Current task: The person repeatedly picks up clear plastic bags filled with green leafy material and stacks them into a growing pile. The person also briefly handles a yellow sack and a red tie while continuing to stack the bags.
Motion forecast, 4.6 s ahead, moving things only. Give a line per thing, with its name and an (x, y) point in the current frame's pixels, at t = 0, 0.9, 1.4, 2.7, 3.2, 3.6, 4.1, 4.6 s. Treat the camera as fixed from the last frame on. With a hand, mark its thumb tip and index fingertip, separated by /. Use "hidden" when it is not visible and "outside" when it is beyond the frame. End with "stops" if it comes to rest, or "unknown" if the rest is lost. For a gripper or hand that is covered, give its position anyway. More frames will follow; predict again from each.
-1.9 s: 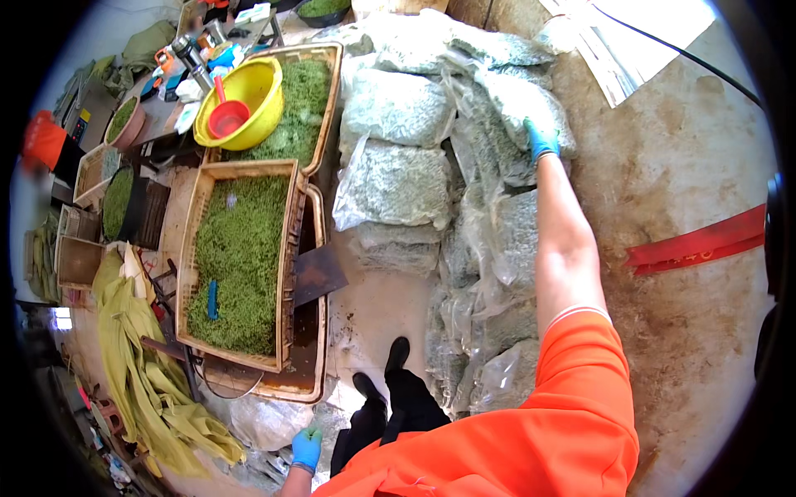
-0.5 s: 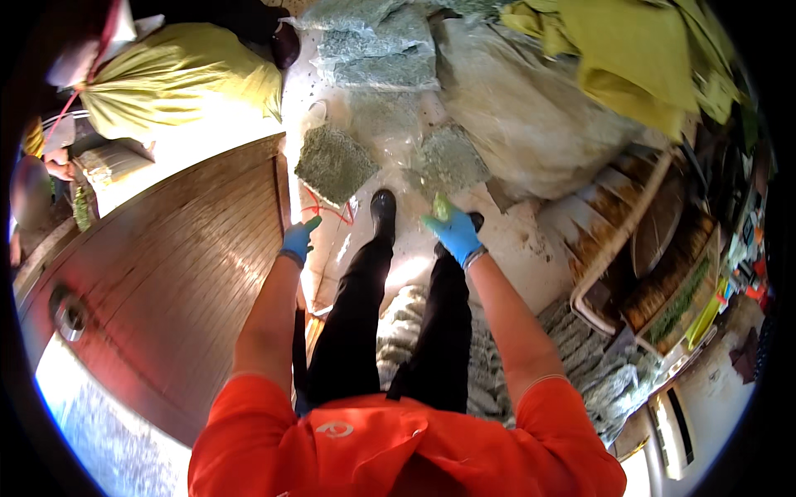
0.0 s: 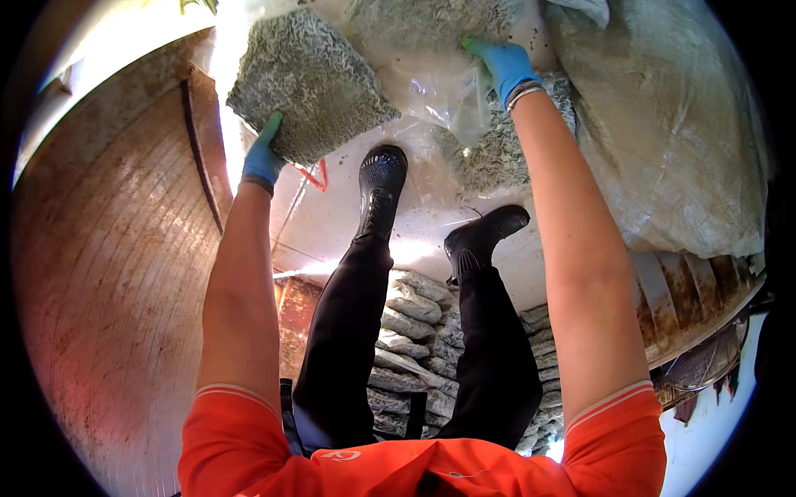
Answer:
clear bag of dark green leaves: (308, 87) (283, 157) (414, 173) (446, 197) (471, 209) (466, 174) (443, 172) (444, 227)
clear bag of green leaves: (429, 25) (509, 199) (501, 182) (506, 139) (541, 151) (538, 147) (528, 142) (534, 183)
left hand: (277, 118)/(280, 110) (232, 217)/(225, 182) (295, 231)/(301, 181) (363, 129)/(389, 134) (418, 120)/(419, 118) (463, 65)/(456, 65) unknown
right hand: (467, 40)/(473, 47) (500, 266)/(498, 260) (501, 224)/(500, 221) (478, 234)/(508, 193) (499, 232)/(504, 209) (484, 229)/(487, 211) (514, 194)/(507, 178) (507, 236)/(498, 220)

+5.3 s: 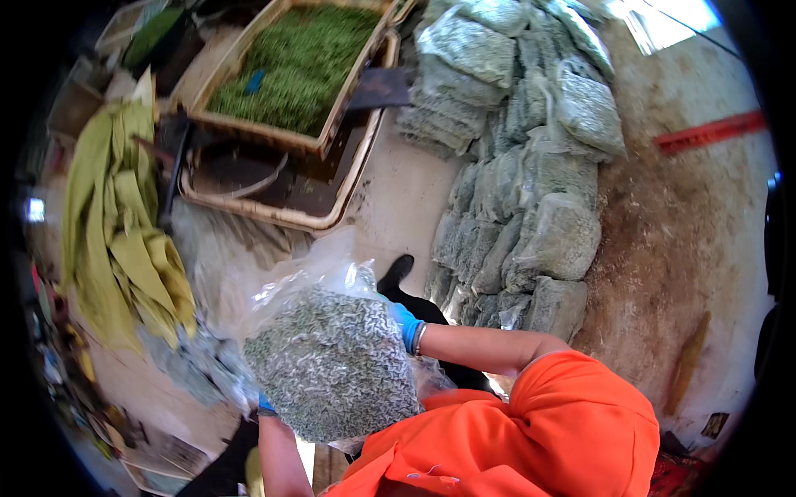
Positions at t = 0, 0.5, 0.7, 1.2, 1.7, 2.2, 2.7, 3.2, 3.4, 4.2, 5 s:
clear bag of dark green leaves: (331, 363) (358, 384) (494, 341) (621, 219) (630, 217) (611, 89) (610, 95) (603, 85) (601, 84) (608, 79) hidden
clear bag of green leaves: hidden hidden hidden hidden hidden (656, 212) (623, 217) (597, 224) (592, 223) (592, 228) hidden
left hand: (254, 350)/(265, 342) (315, 335)/(321, 304) (562, 240)/(501, 231) (650, 156)/(610, 145) (647, 176)/(625, 173) (631, 74)/(613, 41) (633, 117)/(635, 77) (629, 112)/(627, 72) (624, 109)/(623, 74) (334, 483)/(325, 474) outside
right hand: (369, 299)/(357, 300) (461, 320)/(430, 320) (553, 304)/(523, 295) (646, 279)/(623, 261) (663, 268)/(637, 270) (651, 136)/(654, 150) (643, 251)/(649, 263) (627, 248)/(615, 266) (623, 246)/(613, 260) (589, 332)/(583, 341) outside/(252, 479)

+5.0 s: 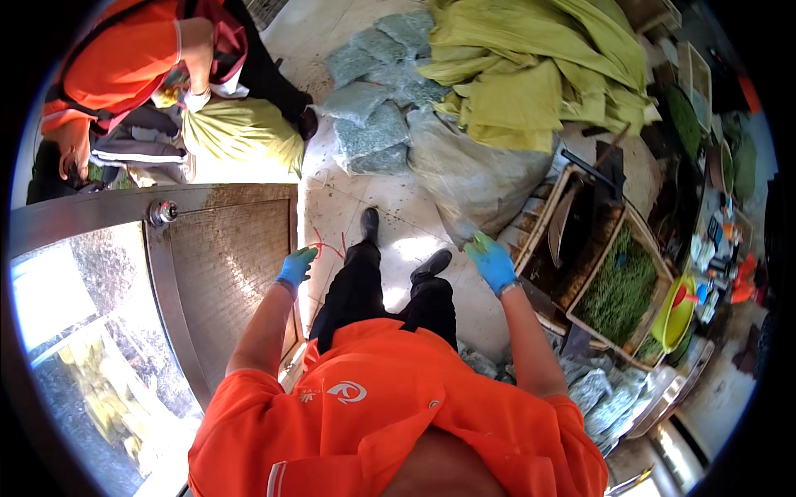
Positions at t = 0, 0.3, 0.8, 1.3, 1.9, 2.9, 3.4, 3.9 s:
clear bag of pale green leaves: (354, 102) (354, 102) (354, 102) (367, 114) (376, 133) (378, 157) (379, 164) (360, 164)
left hand: (314, 250)/(313, 253) (306, 236)/(310, 240) (329, 120)/(332, 131) (348, 109)/(351, 115) (363, 121)/(362, 112) (380, 122)/(378, 124) (382, 130)/(374, 138) (334, 125)/(341, 129)
right hand: (467, 249)/(476, 236) (396, 189)/(408, 178) (375, 118)/(387, 111) (371, 93)/(384, 92) (369, 171)/(370, 174) (402, 189)/(395, 182) (401, 186)/(393, 179) (404, 183)/(393, 171)

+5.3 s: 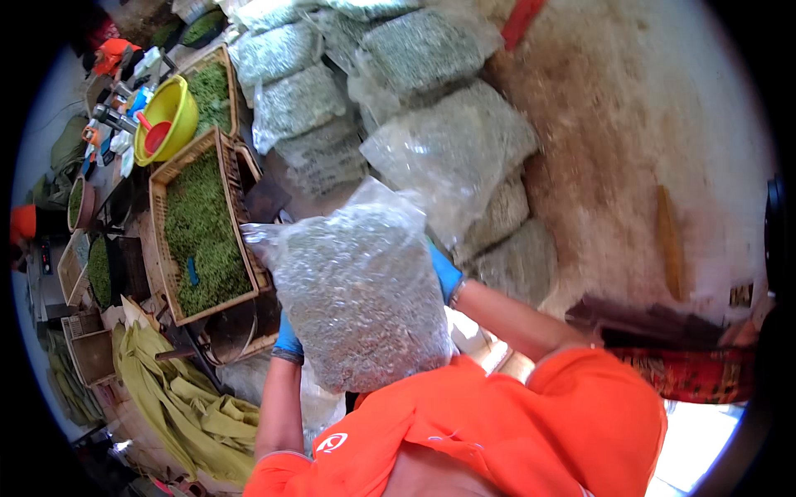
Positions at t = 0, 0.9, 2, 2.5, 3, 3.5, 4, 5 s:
clear bag of dark green leaves: (419, 52) (419, 52) (419, 52) (419, 52) (419, 52) (419, 52) (446, 78) (439, 54)
clear bag of pale green leaves: (361, 298) (291, 221) outside outside outside (488, 36) (518, 84) (486, 116)
clear bag of pale green leaves: hidden hidden (345, 34) (374, 15) stops
left hand: (298, 298)/(308, 289) (235, 224)/(254, 223) outside outside (390, 16)/(395, 2) (391, 92)/(376, 82) (422, 84)/(422, 90) (424, 90)/(433, 54)
right hand: (413, 231)/(383, 246) (364, 161)/(330, 175) outside/(406, 25) outside (460, 36)/(453, 49) (544, 95)/(547, 119) (562, 162)/(570, 190) (502, 164)/(539, 182)

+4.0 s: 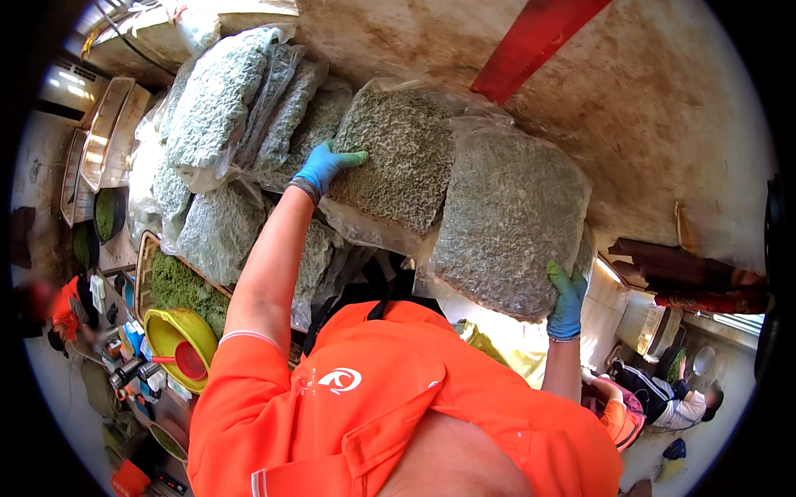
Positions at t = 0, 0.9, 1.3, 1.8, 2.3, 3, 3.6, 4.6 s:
clear bag of dark green leaves: (396, 155) (364, 136) stops
clear bag of pale green leaves: (510, 221) (459, 175) stops
left hand: (364, 154)/(358, 143) (372, 161)/(343, 110) (364, 159)/(338, 111) (392, 157)/(380, 105) (508, 218)/(515, 180) (510, 214)/(515, 183) (516, 219)/(538, 196) (505, 219)/(525, 198)
right hand: (555, 265)/(560, 245) (487, 193)/(521, 183) (486, 188)/(519, 182) (499, 335)/(504, 328) (493, 380)/(492, 377) (434, 400)/(430, 400) (430, 407)/(427, 408) (408, 397)/(405, 397)

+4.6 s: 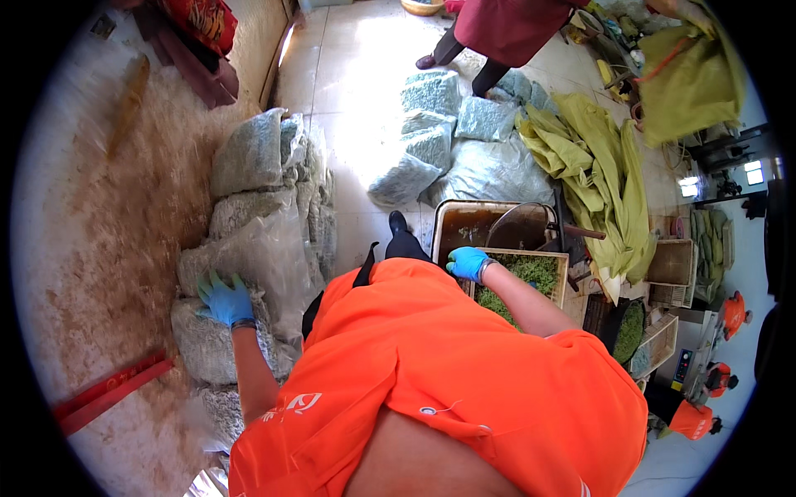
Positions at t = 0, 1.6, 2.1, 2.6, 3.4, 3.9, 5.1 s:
clear bag of green leaves: (404, 179) (369, 200) (371, 207) (348, 187) (217, 323) (238, 444) (221, 323)
right hand: (449, 267)/(454, 264) (383, 197)/(382, 194) (381, 215)/(378, 211) (387, 204)/(387, 189) (273, 231)/(253, 211) (248, 401)/(234, 383) (437, 194)/(442, 194)

